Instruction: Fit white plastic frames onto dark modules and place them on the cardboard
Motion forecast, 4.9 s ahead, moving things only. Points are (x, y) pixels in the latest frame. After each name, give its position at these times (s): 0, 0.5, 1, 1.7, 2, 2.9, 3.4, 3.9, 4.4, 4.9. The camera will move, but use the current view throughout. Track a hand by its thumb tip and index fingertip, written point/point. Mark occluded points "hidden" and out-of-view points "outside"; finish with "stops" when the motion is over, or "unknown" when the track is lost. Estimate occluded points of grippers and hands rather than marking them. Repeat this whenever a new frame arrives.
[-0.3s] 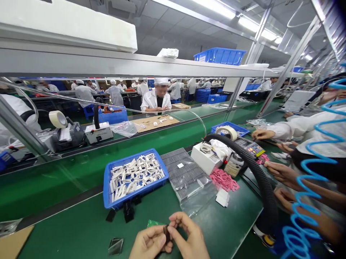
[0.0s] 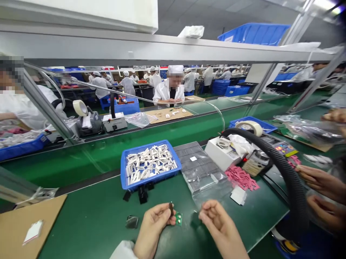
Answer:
dark glass display module: (171, 209) (179, 220) (179, 222) (181, 222) (205, 209) (203, 212) (204, 210) (193, 227) (190, 225) (193, 229)
white plastic frame: hidden hidden hidden hidden hidden (136, 165) (183, 212) (190, 228) (190, 225) (193, 230)
white backlight plate: hidden hidden hidden hidden hidden hidden hidden hidden (236, 195) (234, 207)
clear protective film: (197, 214) (192, 229) (194, 230) (197, 231) (198, 231) stops
left hand: (172, 209)/(175, 206) (178, 218)/(178, 209) (178, 220)/(179, 219) (178, 219)/(178, 226) (191, 229)/(196, 229) (144, 165)/(142, 169) (186, 220)/(186, 219) (189, 223)/(194, 218) (188, 218)/(195, 219) (191, 229)/(198, 224)
right hand: (200, 215)/(202, 212) (194, 227)/(193, 212) (183, 237)/(178, 217) (187, 233)/(183, 216) (207, 217)/(208, 205) (205, 219)/(205, 208) (204, 220)/(205, 208) (196, 232)/(190, 216) (231, 212)/(229, 204) (234, 211)/(239, 211)

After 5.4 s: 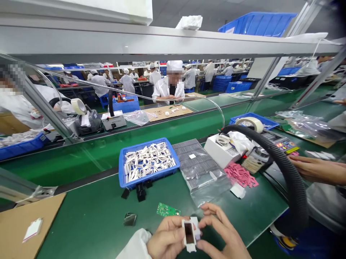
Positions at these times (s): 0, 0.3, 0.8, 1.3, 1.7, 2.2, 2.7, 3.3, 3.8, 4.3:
dark glass display module: (189, 233) (193, 243) (192, 241) (191, 240) (176, 221) (181, 229) hidden hidden hidden hidden
white plastic frame: (189, 235) (193, 244) (192, 243) (191, 242) (176, 223) (181, 231) (184, 229) (188, 232) (188, 231) (188, 229)
white backlight plate: (196, 226) (200, 242) (199, 240) (198, 239) (185, 219) (200, 223) (185, 228) (189, 232) stops
pink connector strip: hidden hidden hidden hidden hidden hidden hidden (254, 189) (252, 187) (196, 221)
left hand: (186, 233)/(198, 229) (191, 238)/(205, 243) (189, 235)/(202, 241) (186, 235)/(199, 236) (173, 217)/(186, 215) (177, 226)/(191, 223) (183, 223)/(192, 222) (184, 225)/(194, 219) (185, 223)/(187, 217) (184, 223)/(187, 217)
right hand: (200, 240)/(201, 235) (201, 252)/(205, 249) (201, 255)/(205, 252) (205, 232)/(207, 240) (201, 244)/(199, 245) (199, 235)/(202, 222) (192, 243)/(182, 228) (250, 187)/(254, 184) (253, 189)/(253, 189) (201, 226)/(199, 232)

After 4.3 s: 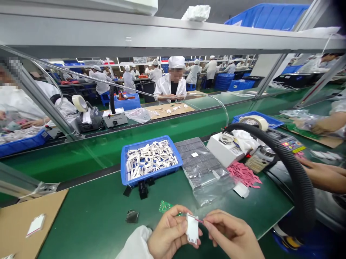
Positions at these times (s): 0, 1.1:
white plastic frame: (192, 228) (195, 222)
right hand: (205, 225)/(203, 231) (201, 219)/(201, 233)

